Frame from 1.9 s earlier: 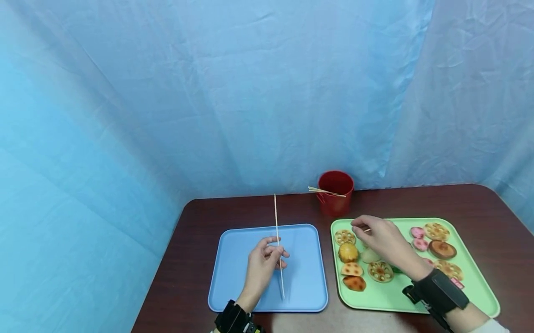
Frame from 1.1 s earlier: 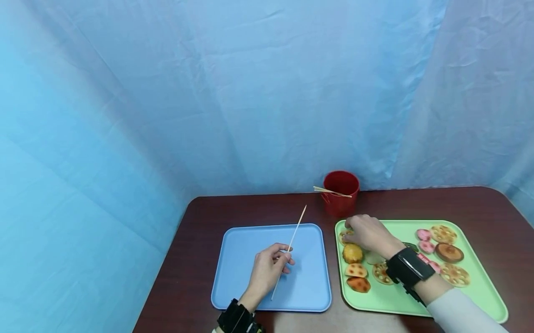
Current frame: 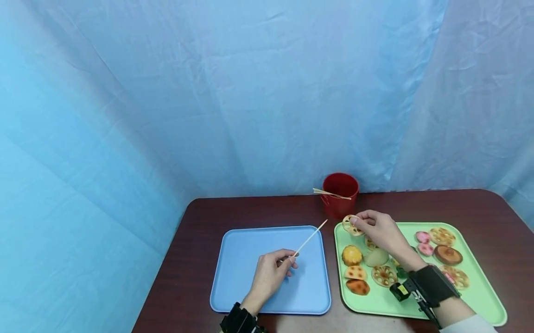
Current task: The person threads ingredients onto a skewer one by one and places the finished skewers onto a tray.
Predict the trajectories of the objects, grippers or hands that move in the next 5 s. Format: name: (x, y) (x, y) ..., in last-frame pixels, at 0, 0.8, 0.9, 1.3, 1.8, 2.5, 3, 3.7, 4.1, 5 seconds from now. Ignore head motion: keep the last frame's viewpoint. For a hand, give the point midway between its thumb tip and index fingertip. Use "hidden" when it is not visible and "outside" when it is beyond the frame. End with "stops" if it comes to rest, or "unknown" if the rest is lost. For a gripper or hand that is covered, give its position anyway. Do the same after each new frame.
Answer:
wooden skewer: (296, 253) (311, 252) (311, 252) (311, 252) (312, 251) (321, 248) (327, 242) (318, 242) (311, 245) (309, 247)
round lotus root slice: (353, 225) (352, 220) (351, 221) (349, 223) (347, 227) (340, 232) (333, 237) (322, 239) (316, 242) (315, 245)
left hand: (299, 256) (308, 257) (308, 258) (308, 258) (308, 256) (320, 251) (326, 246) (318, 247) (312, 250) (310, 252)
right hand: (354, 219) (355, 215) (355, 215) (353, 217) (352, 219) (345, 228) (339, 231) (349, 234) (348, 244) (345, 252)

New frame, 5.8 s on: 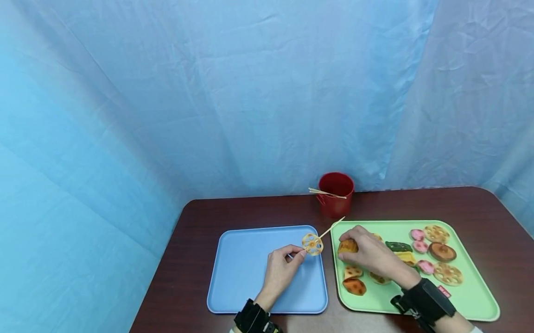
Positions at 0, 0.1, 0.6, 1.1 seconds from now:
round yellow food piece: (348, 247) (350, 244) (355, 235) (362, 224)
right hand: (340, 247) (342, 244) (348, 230) (364, 213)

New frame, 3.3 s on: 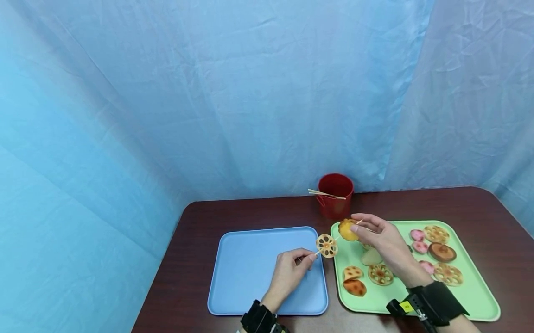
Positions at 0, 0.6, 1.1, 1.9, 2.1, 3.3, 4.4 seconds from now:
wooden skewer: (320, 251) (322, 248) (322, 249) (306, 244) (304, 245) (306, 248) (307, 250)
round lotus root slice: (327, 246) (327, 245) (324, 248) (308, 244) (306, 245) (308, 247) (309, 249)
round yellow food piece: (349, 229) (341, 233) (338, 235) (323, 232) (320, 233) (322, 236) (324, 239)
spotted tan half slice: (353, 273) (353, 273) (353, 273) (353, 273) (353, 273) (351, 271) (361, 229)
left hand: (318, 256) (319, 255) (320, 255) (305, 252) (302, 252) (304, 254) (304, 256)
right hand: (354, 220) (346, 224) (341, 226) (352, 238) (351, 247) (346, 272) (359, 227)

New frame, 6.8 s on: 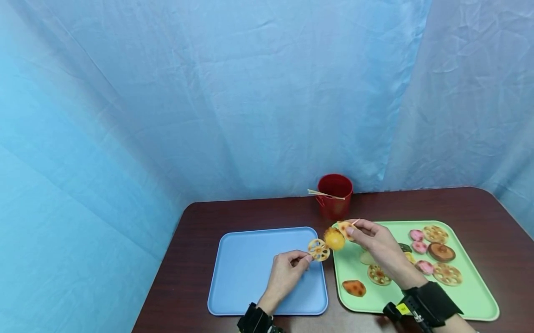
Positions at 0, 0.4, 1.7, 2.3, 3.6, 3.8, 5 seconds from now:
wooden skewer: (317, 252) (319, 251) (313, 243) stops
round lotus root slice: (319, 250) (319, 251) (309, 247) stops
round yellow food piece: (335, 239) (334, 240) (324, 235) stops
spotted tan half slice: (345, 229) (345, 230) (337, 226) stops
orange-brown chicken wing: (355, 289) (355, 289) (355, 289) (355, 289) (352, 283) (355, 281) (357, 265)
left hand: (314, 257) (313, 258) (305, 255) stops
right hand: (347, 226) (346, 229) (350, 235) (346, 271) (348, 280) (347, 282) (346, 267)

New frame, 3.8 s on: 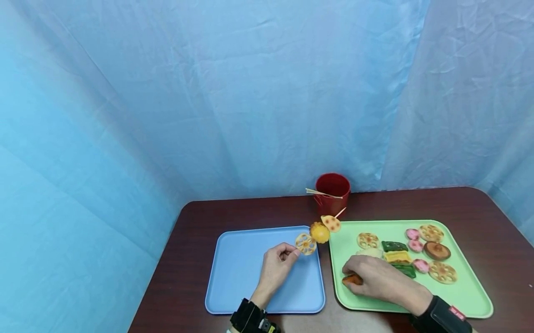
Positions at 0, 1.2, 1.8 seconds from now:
orange-brown chicken wing: (352, 279) (354, 264) (367, 228)
right hand: (344, 280) (344, 265) (363, 220)

